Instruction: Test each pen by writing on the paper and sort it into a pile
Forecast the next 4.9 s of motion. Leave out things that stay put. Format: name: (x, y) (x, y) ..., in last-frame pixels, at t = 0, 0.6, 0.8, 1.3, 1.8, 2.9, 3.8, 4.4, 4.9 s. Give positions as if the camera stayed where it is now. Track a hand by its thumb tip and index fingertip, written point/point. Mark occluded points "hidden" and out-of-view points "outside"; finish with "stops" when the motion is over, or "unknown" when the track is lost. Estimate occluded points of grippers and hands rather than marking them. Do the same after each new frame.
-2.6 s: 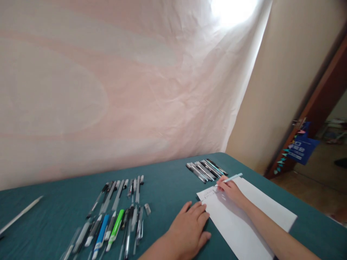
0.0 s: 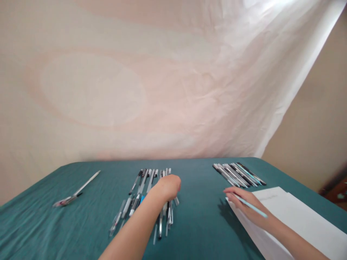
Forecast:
light blue and white pen: (247, 204) (225, 204) (227, 203) (226, 200) (224, 195) (214, 183) (265, 170) (258, 173) (257, 176)
clear pen cap: (177, 201) (181, 199) (189, 196) (195, 194) (201, 193) (195, 183) (247, 161) (243, 165) hidden
left hand: (174, 197)/(180, 194) (178, 199)/(182, 199) (184, 198)/(188, 197) (190, 196)/(193, 195) (200, 196)/(203, 195) (194, 185)/(194, 189) (203, 202)/(196, 204) (202, 212)/(197, 207) (195, 208)/(194, 206)
right hand: (229, 196)/(225, 194) (211, 196)/(203, 195) (211, 199)/(208, 199) (211, 198)/(208, 198) (213, 195)/(207, 193) (223, 183)/(217, 183) (271, 179)/(270, 180) (267, 182)/(266, 183) (270, 183)/(268, 182)

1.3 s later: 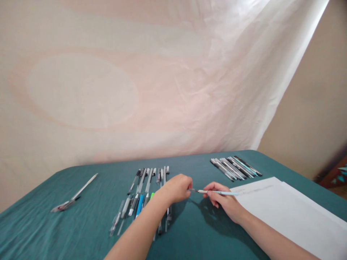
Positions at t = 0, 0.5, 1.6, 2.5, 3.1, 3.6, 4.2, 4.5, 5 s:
light blue and white pen: (219, 193) (217, 189) (207, 178) (258, 162) (252, 165) stops
clear pen cap: (192, 190) (198, 188) (192, 179) (243, 154) (240, 158) hidden hidden hidden hidden
black ink refill: (167, 216) (167, 216) (167, 216) (167, 216) (167, 216) (167, 216) (167, 216) (167, 216) (172, 204)
clear pen barrel: (170, 213) (170, 213) (170, 213) (170, 213) (170, 213) (170, 213) (170, 213) (170, 213) (168, 204)
left hand: (187, 192)/(191, 191) (197, 191)/(200, 190) (191, 181)/(191, 185) (201, 197)/(194, 199) (200, 207)/(195, 202) (193, 204)/(192, 201) (167, 183)/(170, 186) (172, 179)/(169, 184) (171, 184)/(168, 185)
right hand: (208, 192)/(205, 192) (209, 189)/(204, 188) (219, 177)/(214, 178) (267, 170)/(265, 171) (263, 174)/(263, 174) (266, 174)/(265, 174) (201, 198)/(195, 199) (172, 225)/(164, 219) (168, 230)/(167, 227)

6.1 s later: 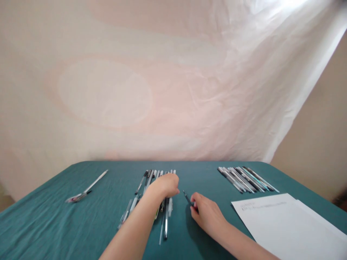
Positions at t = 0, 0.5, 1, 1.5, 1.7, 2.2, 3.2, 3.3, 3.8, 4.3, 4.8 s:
black ink refill: (190, 202) (193, 190) (202, 184) (222, 205) (227, 209) (227, 209) (228, 208) (228, 208) (229, 205) (227, 204) (227, 202)
clear pen barrel: (194, 203) (202, 209) stops
left hand: (178, 194)/(176, 194) (182, 177)/(182, 180) (203, 170)/(202, 172) (226, 184)/(226, 189) (228, 186)/(230, 193) (229, 187)/(230, 195) (226, 187)/(228, 192) (225, 187)/(227, 191) (227, 187)/(229, 191) (225, 186)/(227, 192) (223, 182)/(224, 186)
right hand: (195, 208)/(192, 204) (195, 193)/(191, 190) (204, 187)/(199, 184) (224, 202)/(219, 212) (228, 205)/(223, 216) (228, 207)/(223, 218) (229, 205)/(225, 215) (229, 206)/(225, 216) (229, 206)/(225, 212) (228, 206)/(224, 213) (228, 205)/(222, 208)

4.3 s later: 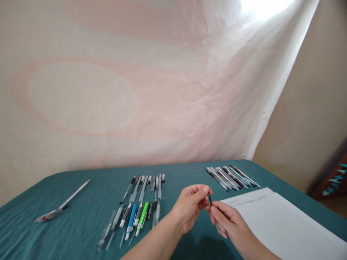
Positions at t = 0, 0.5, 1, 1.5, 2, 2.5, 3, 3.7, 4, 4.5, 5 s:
black ink refill: (211, 205) (211, 204) (209, 204) (210, 203) (210, 203) (231, 182) (231, 184) (213, 195) (196, 183) (194, 178) (193, 179)
clear pen barrel: (188, 213) (188, 213) (188, 213) (188, 213) (188, 213) (188, 213) (188, 213) (193, 203) (188, 201) (182, 209) (183, 214)
left hand: (209, 187)/(211, 194) (206, 184)/(209, 188) (196, 175)/(198, 184) (204, 189)/(205, 192) (204, 190)/(206, 193) (215, 206)/(212, 209) (218, 222)/(216, 223) (195, 208)/(191, 206) (191, 206)/(191, 207) (186, 205)/(190, 203) (187, 206)/(191, 202)
right hand: (212, 207)/(209, 215) (213, 207)/(207, 210) (210, 209)/(205, 212) (212, 209)/(207, 208) (211, 209)/(207, 208) (229, 189)/(225, 177) (234, 185)/(228, 179) (213, 190)/(216, 186) (197, 177)/(194, 181) (195, 175)/(192, 178) (194, 176)/(190, 179)

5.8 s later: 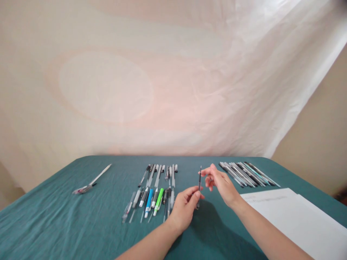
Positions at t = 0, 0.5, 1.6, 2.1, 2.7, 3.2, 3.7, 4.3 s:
black ink refill: (200, 182) (202, 194) (196, 183) (198, 182) (200, 185) (200, 184) (201, 184) (207, 191)
clear pen barrel: (198, 201) (201, 205) (195, 198) (192, 195) (192, 197) (193, 197) (193, 197) (199, 205)
small metal pen spring: hidden hidden (174, 200) (208, 161) (207, 170) (208, 170) (207, 172) (212, 178)
left hand: (201, 193)/(203, 190) (204, 205)/(205, 201) (199, 196)/(200, 194) (196, 193)/(197, 192) (197, 194)/(198, 194) (197, 194)/(198, 194) (197, 194)/(198, 193) (203, 206)/(204, 200)
right hand: (212, 167)/(201, 174) (183, 198)/(180, 196) (180, 201)/(182, 200) (211, 163)/(209, 162) (213, 165)/(209, 169) (213, 166)/(209, 168) (214, 167)/(207, 163) (182, 200)/(173, 194)

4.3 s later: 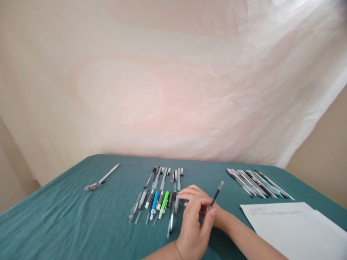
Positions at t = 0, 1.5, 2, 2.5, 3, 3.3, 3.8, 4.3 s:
black ink refill: (215, 197) (207, 190) (208, 189) (207, 192) (207, 192) (207, 192) (204, 189) (204, 191)
clear pen barrel: (208, 212) (204, 202) (204, 201) (203, 202) (204, 202) (203, 202) (201, 198) (201, 200)
small metal pen spring: (221, 185) (211, 176) (213, 176) hidden hidden hidden hidden hidden
frosted pen grip section: (177, 203) (201, 185) (221, 163) (211, 176) (211, 182) (211, 182) (206, 177) (209, 179)
left hand: (211, 213)/(212, 207) (206, 203)/(207, 201) (206, 202)/(207, 202) (207, 202)/(207, 204) (206, 202)/(207, 202) (206, 201)/(207, 202) stops
right hand: (188, 204)/(179, 198) (202, 184)/(200, 180) (224, 162)/(218, 159) (213, 175)/(209, 174) (212, 180)/(212, 182) (211, 180)/(210, 182) (210, 182)/(201, 172) (207, 185)/(205, 181)

